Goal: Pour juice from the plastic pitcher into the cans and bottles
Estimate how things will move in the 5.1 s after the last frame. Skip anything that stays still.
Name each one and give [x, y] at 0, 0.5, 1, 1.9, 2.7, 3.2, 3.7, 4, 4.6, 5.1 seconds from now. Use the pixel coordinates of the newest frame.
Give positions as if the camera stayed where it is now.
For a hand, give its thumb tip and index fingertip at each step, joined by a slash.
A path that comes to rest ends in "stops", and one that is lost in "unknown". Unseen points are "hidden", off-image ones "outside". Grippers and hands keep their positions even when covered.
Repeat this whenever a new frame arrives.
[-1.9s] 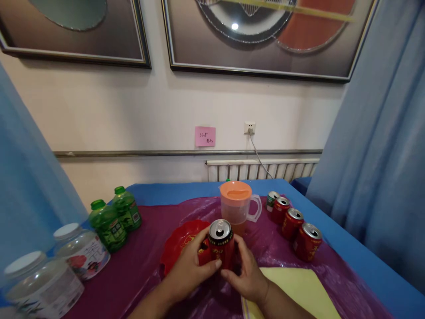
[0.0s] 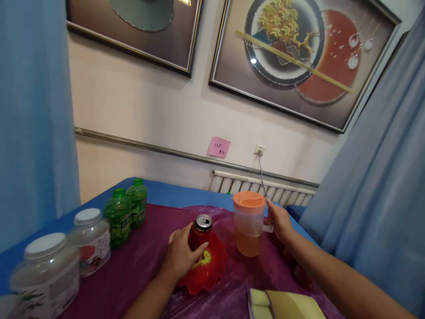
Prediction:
red drink can: [201, 232] [203, 237] [205, 238] stops
plastic pitcher with orange lid: [249, 223] [258, 220] [250, 224] [245, 227] stops
left hand: [204, 242]/[197, 225] [205, 248]/[200, 227] [207, 252]/[203, 230] [207, 254]/[203, 230] stops
right hand: [268, 199]/[273, 214] [266, 187]/[279, 200] [252, 192]/[269, 202] [242, 198]/[260, 203] stops

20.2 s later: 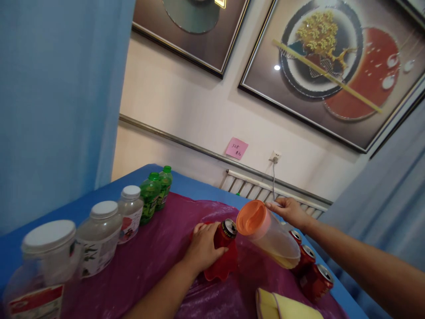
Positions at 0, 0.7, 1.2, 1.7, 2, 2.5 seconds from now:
red drink can: [226, 235] [224, 234] [221, 227] [222, 231] [224, 233] [227, 235]
left hand: [225, 250]/[224, 226] [224, 247]/[223, 224] [222, 238]/[217, 216] [221, 240]/[219, 219] [222, 241]/[222, 221] [225, 243]/[224, 222]
right hand: [265, 204]/[282, 212] [271, 203]/[282, 217] [285, 216]/[287, 232] [297, 231]/[291, 235] [289, 263]/[291, 258] [235, 256]/[244, 232]

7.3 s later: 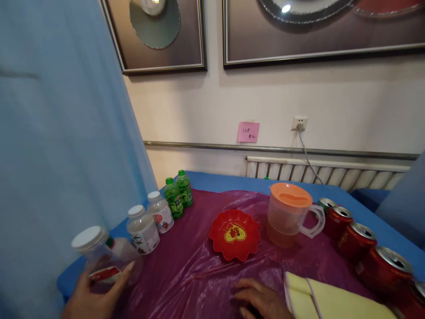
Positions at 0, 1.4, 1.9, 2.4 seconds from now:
small clear bottle with white cap: [120, 262] [239, 218] stops
left hand: [130, 261]/[112, 265] [224, 224]/[235, 209] [225, 222]/[233, 206] [224, 221]/[230, 205]
right hand: [245, 314]/[232, 302] [261, 229]/[260, 220] [261, 232]/[262, 218] [264, 236]/[258, 220]

